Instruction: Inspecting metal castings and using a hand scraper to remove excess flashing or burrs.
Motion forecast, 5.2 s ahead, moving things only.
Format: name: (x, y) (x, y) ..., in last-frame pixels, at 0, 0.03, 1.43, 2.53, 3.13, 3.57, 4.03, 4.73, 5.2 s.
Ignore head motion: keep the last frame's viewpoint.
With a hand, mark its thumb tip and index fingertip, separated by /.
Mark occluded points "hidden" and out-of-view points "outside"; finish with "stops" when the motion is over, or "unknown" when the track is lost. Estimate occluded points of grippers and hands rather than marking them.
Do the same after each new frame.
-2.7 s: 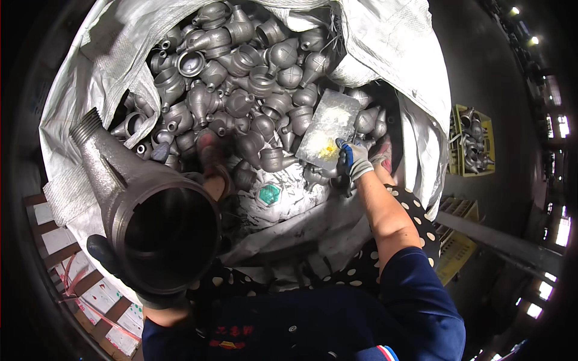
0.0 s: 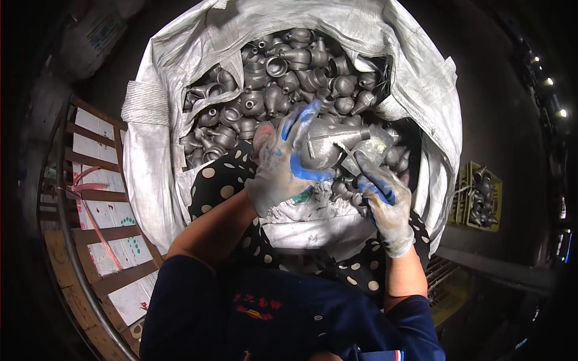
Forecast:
thin flat metal scraper: (348, 152) (348, 152) (333, 163) (337, 164) (342, 159) (342, 164) (343, 162) (345, 161) (341, 166)
right hand: (365, 187)/(364, 166) (365, 187)/(364, 166) (353, 194)/(350, 174) (355, 194)/(352, 172) (359, 188)/(356, 170) (359, 193)/(356, 169) (359, 193)/(353, 171) (365, 191)/(359, 167) (357, 194)/(353, 172)

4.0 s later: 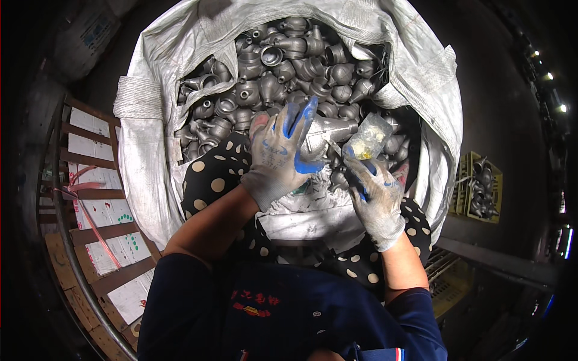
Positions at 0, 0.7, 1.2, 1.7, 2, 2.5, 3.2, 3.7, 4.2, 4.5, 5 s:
grey metal casting with tapered spout: (322, 134) (325, 135) (321, 135) (321, 135) (321, 137) (339, 157) (352, 166) (355, 169) (349, 173) (353, 176) (353, 175)
thin flat metal scraper: (340, 151) (342, 150) (338, 156) (338, 154) (341, 154) (392, 129) (415, 138) (415, 140) (407, 141) (412, 144) (412, 144)
left hand: (322, 164)/(311, 101) (324, 166)/(315, 103) (325, 168)/(308, 106) (322, 167)/(309, 106) (322, 168)/(309, 109) (339, 183)/(336, 129) (348, 187)/(359, 139) (338, 180)/(343, 164) (349, 164)/(356, 131) (350, 159)/(358, 134) (341, 171)/(355, 146)
right hand: (357, 183)/(351, 160) (363, 181)/(357, 156) (355, 185)/(350, 161) (360, 186)/(353, 159) (360, 187)/(354, 160) (372, 145)/(380, 122) (383, 148)/(380, 135) (384, 149)/(381, 135) (373, 157)/(371, 142) (378, 159)/(376, 142) (377, 160)/(376, 142)

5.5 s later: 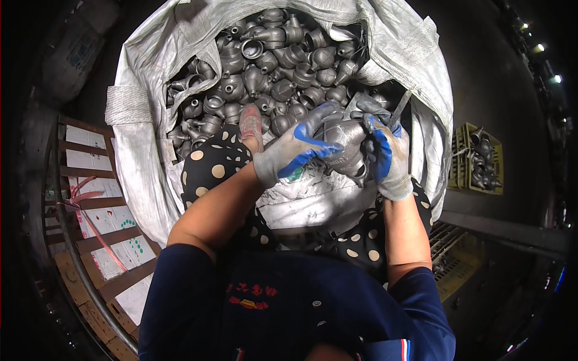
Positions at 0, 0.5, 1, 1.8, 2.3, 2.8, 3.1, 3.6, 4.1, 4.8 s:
grey metal casting with tapered spout: (344, 146) (350, 136) (342, 135) (317, 112) (91, 140) (72, 280) hidden hidden hidden hidden
thin flat metal scraper: (399, 110) (409, 111) (396, 108) (380, 111) (370, 114) (346, 122) (355, 124) (366, 127) (367, 128) (346, 126)
grey metal casting with tapered spout: hidden hidden hidden hidden hidden (263, 161) (263, 161) (275, 147) (282, 139) (297, 124)
left hand: (335, 149)/(339, 115) (335, 148)/(334, 111) (307, 117)/(315, 110) (282, 102)/(289, 106) (64, 159)/(64, 148) (61, 273)/(66, 268) (53, 173)/(56, 163) (282, 125)/(276, 121) (278, 123)/(264, 124) (279, 124)/(278, 108)
right hand: (372, 121)/(367, 109) (386, 118)/(381, 109) (376, 117)/(370, 117) (352, 134)/(349, 127) (362, 141)/(356, 120) (348, 143)/(340, 133) (352, 147)/(345, 131) (358, 149)/(349, 141) (363, 149)/(349, 144) (338, 143)/(335, 132)

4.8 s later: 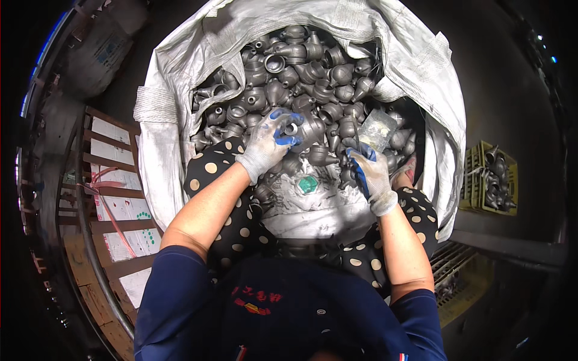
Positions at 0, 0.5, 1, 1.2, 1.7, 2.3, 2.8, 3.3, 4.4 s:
thin flat metal scraper: (358, 140) (353, 134) (366, 132) stops
grey metal casting with tapered spout: (305, 132) (308, 134) (308, 130) (309, 131) (312, 132) (312, 134) (312, 135) (313, 140) (315, 146)
left hand: (295, 135)/(294, 120) (284, 149)/(290, 130) (284, 130)/(291, 112) (288, 129)/(293, 105) (289, 131)/(296, 114) (293, 135)/(297, 123) (291, 130)/(294, 117) (296, 133)/(298, 123) (293, 150)/(305, 120)
right hand: (349, 155)/(347, 145) (345, 153)/(342, 150) (346, 160)/(347, 143) (347, 162)/(348, 144) (357, 158)/(353, 146) (359, 150)/(353, 142) (359, 150)/(352, 140) (364, 148)/(358, 153) (361, 154)/(358, 159)

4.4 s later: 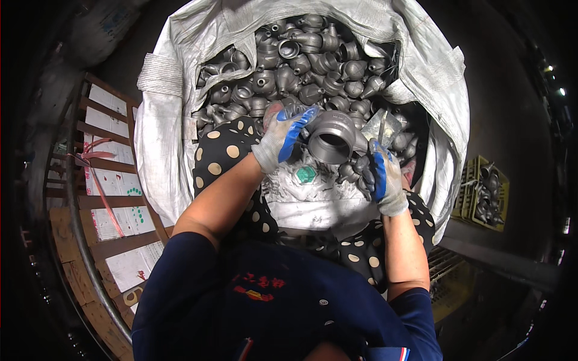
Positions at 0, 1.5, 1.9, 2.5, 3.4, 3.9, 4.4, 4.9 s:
thin flat metal scraper: (382, 128) (378, 136) (386, 146) (395, 138) (367, 134) (372, 134) (380, 133) (378, 131)
grey metal casting with tapered spout: hidden (319, 142) (324, 154) (297, 194) (307, 169) (329, 147) (335, 124) (337, 127)
left hand: (303, 138)/(320, 110) (317, 125)/(317, 115) (321, 151)/(322, 146) (306, 188)/(303, 183) (312, 157)/(310, 155) (330, 126)/(335, 121) (315, 111)/(324, 102) (327, 126)/(335, 101)
right hand: (370, 151)/(366, 155) (374, 158)/(367, 155) (376, 164)/(366, 159) (386, 158)/(378, 154) (362, 161)/(360, 151) (356, 157)/(351, 156) (356, 157)/(360, 141) (353, 157)/(355, 138)

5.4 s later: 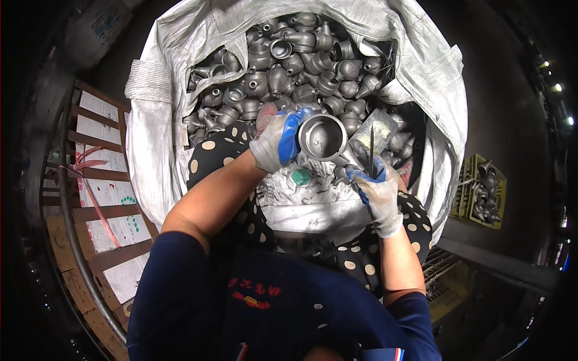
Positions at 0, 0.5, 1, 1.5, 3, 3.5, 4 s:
thin flat metal scraper: (372, 147) (367, 136) (352, 146) (381, 138) (392, 135) (376, 147) (377, 134)
grey metal casting with tapered spout: (324, 139) (323, 149) (323, 133) (332, 131) (344, 137) (330, 142) (63, 163)
left hand: (316, 141)/(323, 122) (328, 128)/(333, 105) (306, 107)/(313, 97) (307, 130)/(308, 106) (321, 111)/(324, 113) (319, 103)/(342, 106) (44, 170)/(52, 156)
right hand: (350, 171)/(358, 147) (353, 164)/(350, 151) (340, 167)/(340, 153) (365, 155)/(361, 152) (384, 152)/(373, 159) (381, 155)/(360, 160) (378, 145)/(361, 139)

